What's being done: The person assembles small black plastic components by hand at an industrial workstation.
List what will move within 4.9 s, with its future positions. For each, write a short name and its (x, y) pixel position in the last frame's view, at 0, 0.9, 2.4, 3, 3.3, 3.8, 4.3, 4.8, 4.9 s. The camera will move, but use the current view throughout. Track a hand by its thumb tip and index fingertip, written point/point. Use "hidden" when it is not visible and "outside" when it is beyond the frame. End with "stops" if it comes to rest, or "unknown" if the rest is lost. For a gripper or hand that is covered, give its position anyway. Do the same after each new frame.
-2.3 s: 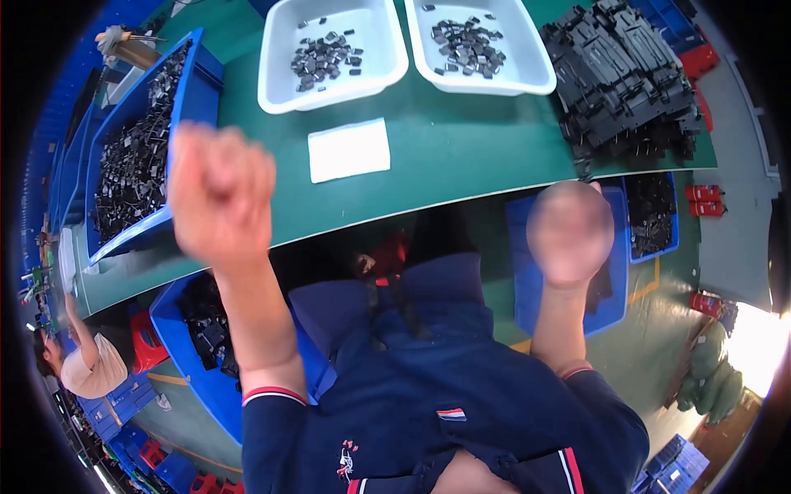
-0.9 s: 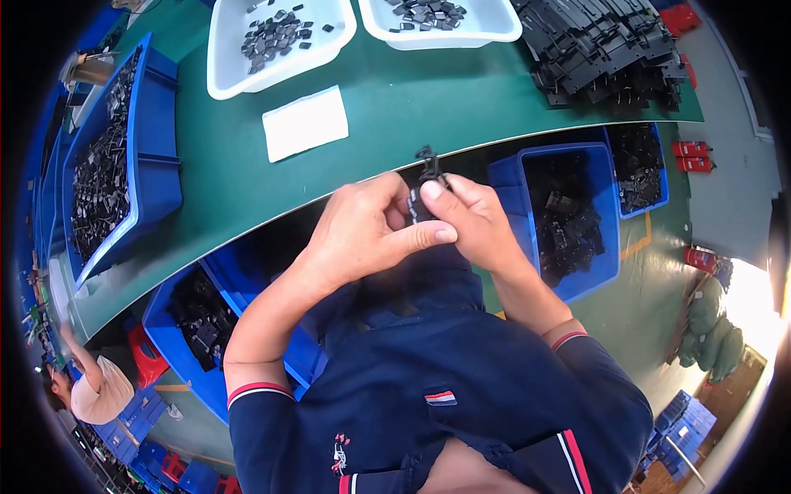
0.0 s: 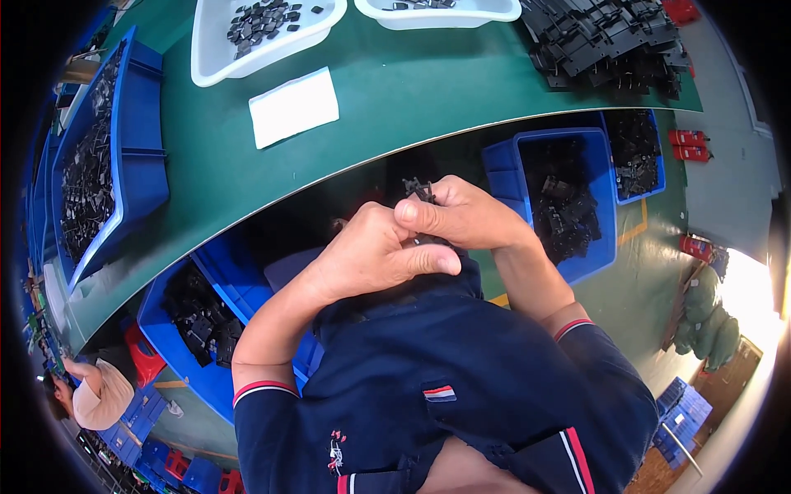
black plastic sprue with small parts: (419, 195) (468, 164) (555, 134) (517, 131) (512, 127) (496, 146) (563, 87) (537, 99) (539, 100)
left hand: (456, 255)/(433, 255) (384, 162)/(403, 220) (453, 255)/(421, 265) (256, 13)/(236, 31) outside/(273, 15) (507, 191)/(469, 204) (385, 61)/(385, 73) (265, 2)/(241, 22) (259, 8)/(238, 23)
right hand: (403, 209)/(414, 244) (465, 117)/(472, 165) (579, 82)/(559, 124) (525, 91)/(516, 125) (520, 85)/(512, 129) (504, 86)/(502, 137) (592, 49)/(571, 80) (553, 68)/(521, 44) (553, 69)/(519, 39)

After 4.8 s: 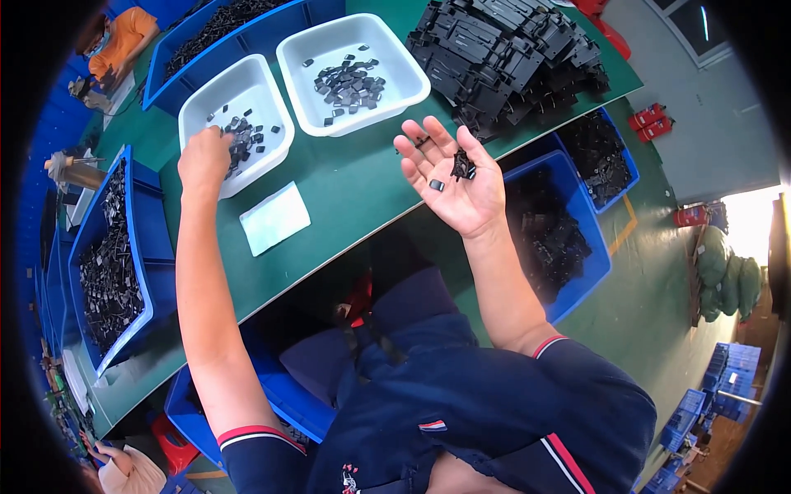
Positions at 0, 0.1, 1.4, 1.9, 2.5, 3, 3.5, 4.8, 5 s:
black plastic sprue with small parts: (459, 163) (459, 164) (421, 173) (412, 164) (433, 213) (466, 158) (449, 174) hidden hidden
left hand: (233, 128)/(219, 145) (230, 133)/(216, 146) (215, 122)/(208, 125) (429, 237)/(396, 213) (444, 241)/(412, 255) (243, 106)/(232, 134) (236, 139)/(218, 153) (197, 302)/(204, 304) (194, 291)/(199, 296)
right hand: (466, 129)/(431, 122) (464, 131)/(427, 118) (443, 135)/(423, 147) (405, 152)/(373, 172) (431, 135)/(439, 182) (489, 114)/(466, 146) (459, 136)/(431, 152) (82, 326)/(102, 342) unknown

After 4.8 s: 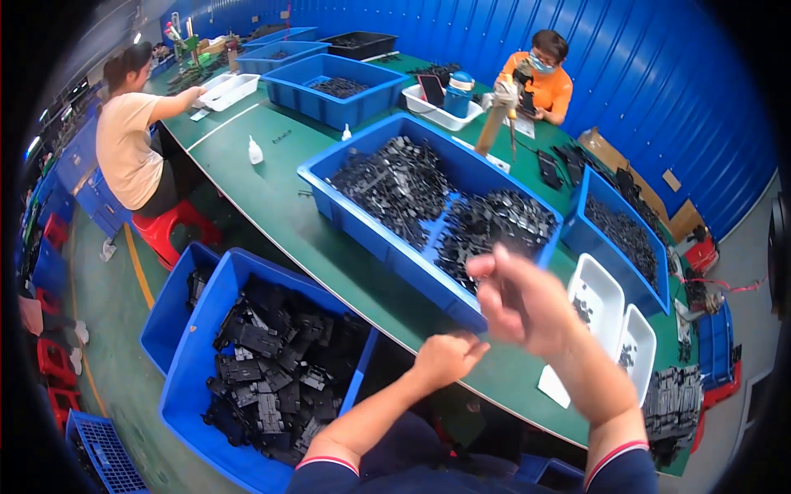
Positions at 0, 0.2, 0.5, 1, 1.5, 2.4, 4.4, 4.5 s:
left hand: (486, 349)/(474, 349) (492, 342)/(480, 343) (486, 348)/(476, 349) (483, 354)/(476, 352) (395, 172)/(386, 160) (388, 222)/(410, 201) (366, 175)/(352, 174) (367, 180)/(354, 178)
right hand: (506, 243)/(478, 267) (474, 0)/(459, 30) (421, 70)/(424, 97) (547, 245)/(548, 253) (595, 396)/(587, 395) (590, 413)/(580, 418) unknown

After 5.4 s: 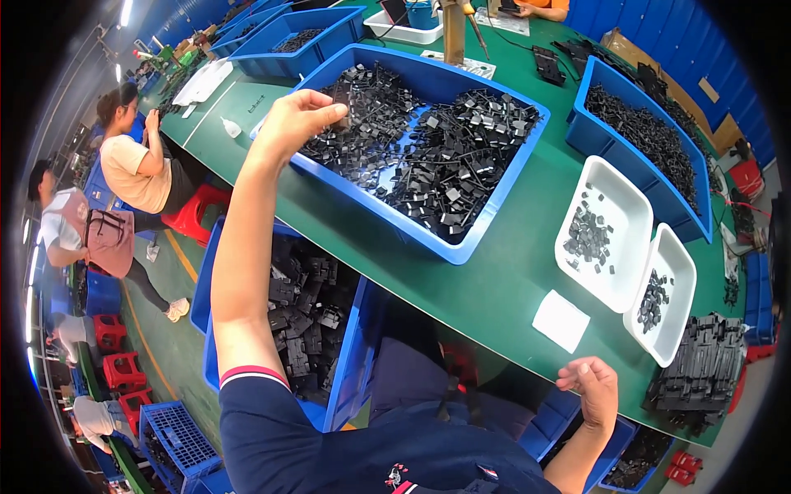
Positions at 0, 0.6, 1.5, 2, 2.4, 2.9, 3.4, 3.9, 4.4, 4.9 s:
black plastic sprue with small parts: (342, 120) (499, 268) (524, 315) (528, 336) (525, 360) (502, 394) (490, 429) (493, 481) (530, 432) (511, 444)
left hand: (340, 113)/(331, 112) (492, 260)/(489, 251) (523, 324)/(513, 320) (531, 356)/(518, 348) (510, 369)/(515, 352) (514, 410)/(492, 409) (501, 441)/(480, 450) (500, 489)/(452, 492) (483, 400)/(485, 411) (503, 421)/(475, 446)
right hand: (583, 363)/(572, 367) (504, 333)/(529, 305) (549, 345)/(557, 345) (532, 363)/(536, 353) (531, 369)/(531, 360) (505, 406)/(507, 395) (489, 455)/(489, 451) outside (539, 437)/(533, 454) (517, 450)/(516, 465)

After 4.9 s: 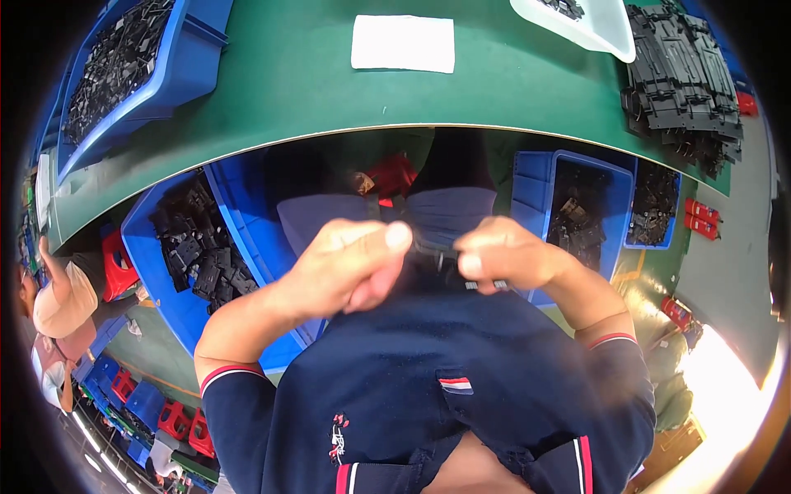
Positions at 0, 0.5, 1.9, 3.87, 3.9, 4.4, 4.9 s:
black plastic sprue with small parts: (445, 258) (459, 213) (610, 181) (582, 74) (576, 77) hidden hidden
left hand: (395, 229)/(387, 288) (399, 203)/(421, 213) (598, 207)/(567, 207) (592, 80)/(512, 55) (598, 119)/(523, 84) (638, 204)/(597, 193) outside
right hand: (461, 263)/(482, 284) (463, 205)/(462, 243) (637, 84)/(621, 155) (598, 23)/(578, 47) (591, 20)/(573, 44) (701, 102)/(695, 171) (754, 197)/(738, 217)

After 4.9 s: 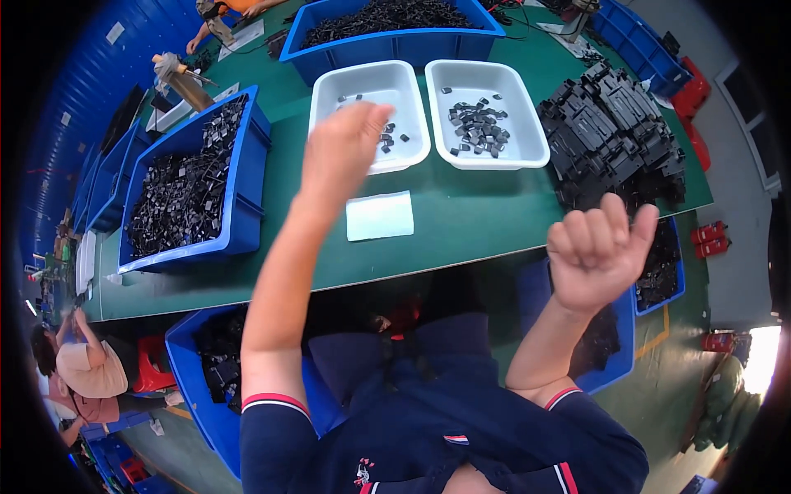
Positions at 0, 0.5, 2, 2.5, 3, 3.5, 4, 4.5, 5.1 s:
bunch of black plastic sprues: hidden hidden hidden hidden hidden hidden (154, 212) (124, 232) (124, 234)
left hand: (384, 113)/(381, 121) (353, 110)/(336, 127) (83, 179)/(92, 184) (166, 193)/(162, 190) (197, 242)/(181, 212) (182, 230)/(178, 210) (153, 213)/(151, 207) (113, 223)/(114, 222) (116, 229)/(119, 227)
right hand: (650, 204)/(626, 238) (580, 195)/(574, 224) (385, 246)/(387, 263) (372, 292)/(394, 316) (387, 286)/(404, 301) (381, 295)/(392, 306) (381, 301)/(393, 310) (381, 309)/(392, 318) (371, 330)/(386, 337)

